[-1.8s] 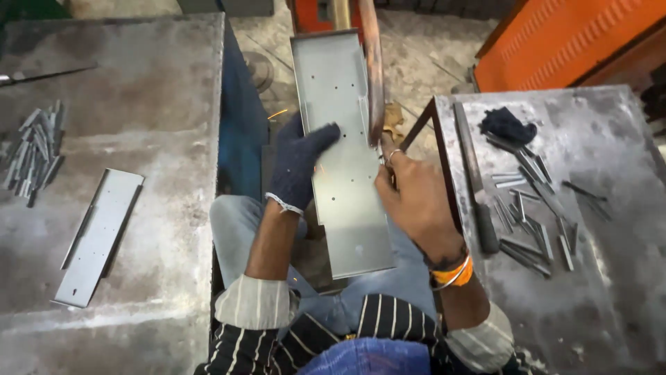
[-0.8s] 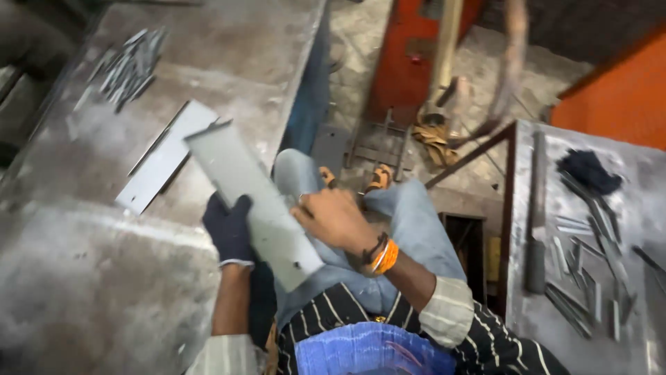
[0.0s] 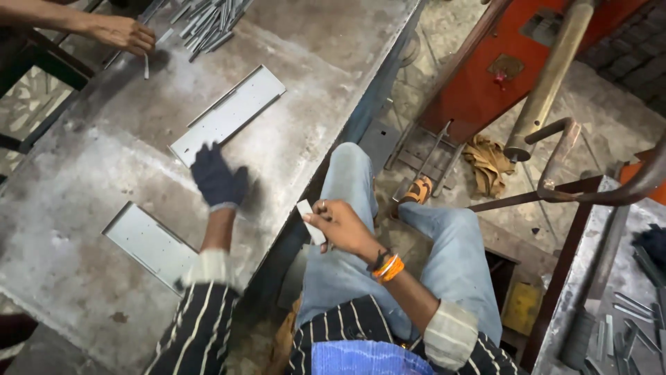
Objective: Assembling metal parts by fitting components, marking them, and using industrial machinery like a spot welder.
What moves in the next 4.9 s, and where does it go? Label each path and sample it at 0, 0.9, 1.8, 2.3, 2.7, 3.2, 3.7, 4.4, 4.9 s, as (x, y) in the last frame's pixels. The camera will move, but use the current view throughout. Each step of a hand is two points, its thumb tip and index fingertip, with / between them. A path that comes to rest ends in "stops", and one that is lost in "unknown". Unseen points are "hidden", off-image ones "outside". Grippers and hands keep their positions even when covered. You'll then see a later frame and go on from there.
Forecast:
grey perforated sheet-metal tray: (229, 117) (273, 185) (403, 186) (453, 233) (479, 242) (465, 236) (471, 229) (500, 219) (526, 230)
small flat metal spacer bar: (311, 222) (332, 203) (581, 291) (566, 276) (553, 263) (505, 230) (500, 241) (540, 248) (574, 257)
narrow metal channel strip: hidden hidden hidden hidden hidden (483, 232) (495, 229) (543, 221) (582, 217)
left hand: (245, 168)/(212, 141) (301, 203)/(267, 150) (405, 175)/(408, 170) (459, 203)/(461, 202) (480, 228)/(475, 217) (464, 226)/(465, 220) (472, 231)/(474, 225) (497, 227)/(490, 209) (524, 225)/(522, 201)
right hand: (305, 216)/(311, 224) (329, 199)/(338, 208) (585, 289)/(585, 278) (610, 328)/(622, 338) (538, 254)/(540, 262) (508, 237)/(509, 221) (494, 244)/(507, 230) (533, 239)/(558, 218) (568, 242)/(587, 223)

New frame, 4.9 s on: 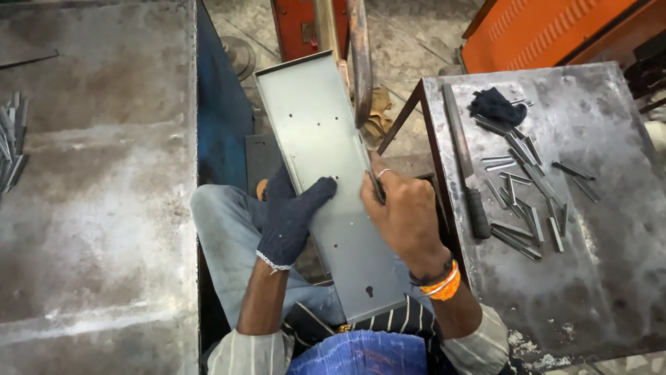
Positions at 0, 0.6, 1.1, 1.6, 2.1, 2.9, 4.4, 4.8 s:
grey perforated sheet-metal tray: (333, 187) (336, 188) (338, 182) (323, 136) (323, 139) (290, 157) outside outside
grey perforated sheet-metal tray: hidden hidden hidden (88, 222) (88, 222) (88, 222) (89, 217) (121, 250)
small flat metal spacer bar: (377, 185) (375, 175) (377, 170) (371, 146) (370, 152) hidden (209, 274) (216, 261)
narrow metal channel strip: (362, 151) (364, 150) (365, 145) (357, 106) (353, 106) (316, 126) hidden hidden
left hand: (330, 184)/(324, 162) (329, 173)/(326, 152) (331, 167)/(330, 147) (315, 117)/(316, 99) (318, 121)/(316, 101) (284, 154)/(277, 135) (142, 229)/(86, 217) (192, 243)/(138, 245)
right hand: (364, 177)/(370, 152) (361, 173)/(372, 155) (365, 167)/(381, 168) (362, 147)/(372, 144) (363, 156)/(372, 139) (313, 163)/(338, 160) (201, 272)/(213, 276) (207, 259)/(224, 265)

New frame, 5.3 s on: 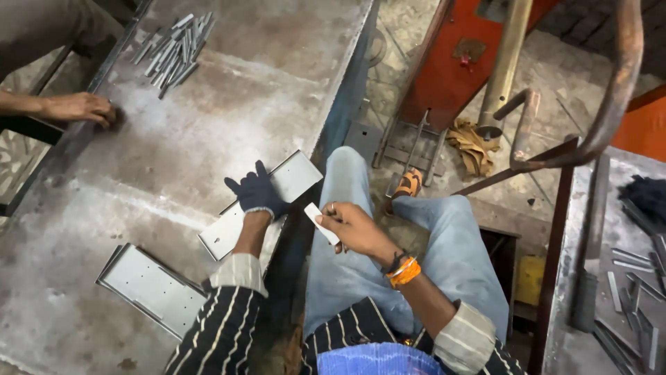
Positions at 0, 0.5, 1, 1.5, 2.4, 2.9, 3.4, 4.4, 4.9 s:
grey perforated sheet-metal tray: (261, 205) (233, 165) (362, 197) (474, 247) (516, 239) (489, 233) (476, 224) (544, 223) (563, 229)
small flat metal spacer bar: (322, 224) (342, 214) (438, 222) (608, 278) (502, 229) (500, 226) (496, 224) (541, 236) (555, 234)
narrow metal channel strip: hidden hidden hidden hidden (485, 217) (476, 230) (491, 211) (542, 202) (553, 197)
left hand: (299, 204)/(254, 161) (211, 138)/(234, 143) (340, 171)/(343, 162) (446, 204)/(447, 200) (474, 217)/(476, 212) (456, 217)/(461, 210) (448, 215)/(447, 210) (483, 215)/(475, 194) (498, 205)/(494, 191)
right hand: (318, 218)/(322, 227) (337, 208)/(343, 222) (440, 217)/(436, 229) (600, 283)/(606, 290) (498, 233)/(507, 226) (494, 220)/(501, 220) (491, 222)/(507, 212) (535, 223)/(550, 204) (546, 218)/(562, 199)

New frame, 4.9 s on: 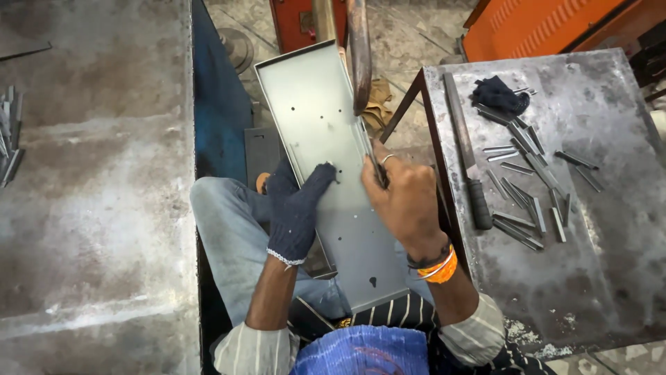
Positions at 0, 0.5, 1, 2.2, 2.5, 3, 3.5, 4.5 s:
grey perforated sheet-metal tray: (333, 177) (337, 176) (341, 183) (325, 133) (326, 152) (250, 194) (138, 351) outside
small flat metal spacer bar: (379, 172) (379, 163) (380, 163) (372, 150) (371, 166) (268, 247) (174, 321) (199, 261)
narrow metal channel strip: (363, 141) (366, 139) (369, 144) (358, 99) (359, 121) (278, 152) hidden hidden
left hand: (326, 168)/(324, 156) (329, 160)/(326, 148) (329, 162)/(326, 148) (317, 108)/(318, 96) (319, 134)/(318, 116) (252, 194)/(248, 181) (136, 348)/(132, 349) (147, 226)/(104, 225)
right hand: (365, 162)/(372, 139) (366, 155)/(373, 141) (366, 157)/(379, 167) (366, 153)/(375, 144) (365, 172)/(368, 141) (272, 170)/(300, 170) (181, 330)/(201, 318) (192, 270)/(169, 221)

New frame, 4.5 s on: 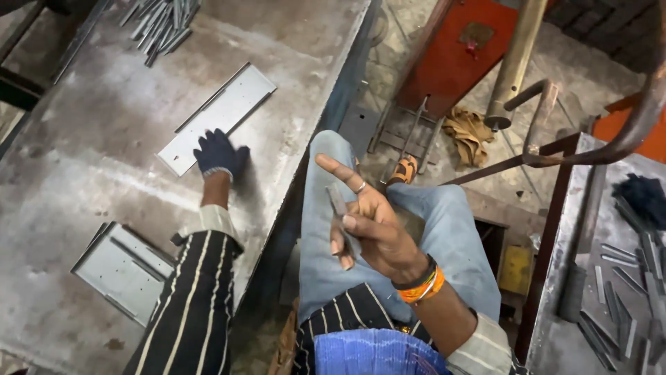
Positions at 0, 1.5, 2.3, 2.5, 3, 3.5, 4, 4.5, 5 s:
grey perforated sheet-metal tray: (218, 120) (261, 135) (445, 207) (489, 235) (509, 247) (530, 251) (500, 237) (481, 239) (475, 236)
small flat metal spacer bar: (341, 214) (383, 186) (520, 247) (594, 269) (566, 259) (531, 245) (487, 228) (492, 228) (501, 244)
narrow metal channel strip: hidden hidden hidden hidden hidden (623, 241) (480, 216) (487, 215) (497, 226)
left hand: (247, 148)/(216, 128) (245, 144)/(245, 135) (409, 173)/(412, 168) (452, 196)/(449, 187) (465, 207)/(459, 200) (483, 229)/(477, 214) (453, 215)/(456, 217) (456, 230)/(454, 223) (448, 225)/(448, 219)
right hand: (345, 220)/(325, 163) (375, 194)/(379, 163) (524, 242)/(519, 236) (582, 263)/(596, 267) (621, 286)/(619, 284) (619, 257)/(623, 240) (479, 235)/(488, 222) (487, 229)/(492, 222) (492, 240)/(510, 227)

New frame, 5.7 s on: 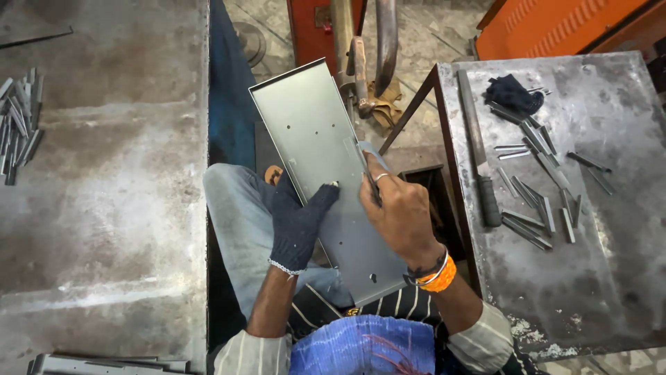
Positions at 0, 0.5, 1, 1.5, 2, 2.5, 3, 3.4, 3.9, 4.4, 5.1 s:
grey perforated sheet-metal tray: (329, 182) (347, 167) (354, 171) (351, 166) (341, 116) (339, 119) (342, 151) (283, 176) (182, 231) outside outside
small flat metal spacer bar: (371, 182) (387, 167) (387, 158) (388, 156) (385, 131) (380, 137) (386, 164) (322, 195) (251, 230) (217, 254) (235, 251)
narrow metal channel strip: (360, 156) (374, 133) (378, 133) (377, 128) (372, 88) (367, 89) (375, 117) (322, 137) (222, 182) hidden hidden
left hand: (333, 187)/(317, 170) (342, 164)/(333, 142) (340, 152)/(335, 131) (341, 146)/(334, 128) (331, 97)/(329, 82) (330, 98)/(331, 81) (330, 126)/(333, 109) (280, 164)/(270, 142) (190, 213)/(175, 201) outside (156, 218)/(104, 213)
right hand: (363, 181)/(368, 152) (376, 159)/(384, 136) (373, 151)/(385, 146) (375, 148)/(390, 152) (379, 136)/(391, 131) (375, 142)/(388, 143) (380, 169)/(385, 145) (315, 169)/(344, 171) (252, 244)/(271, 237) (211, 255)/(218, 258) (217, 262)/(238, 257)

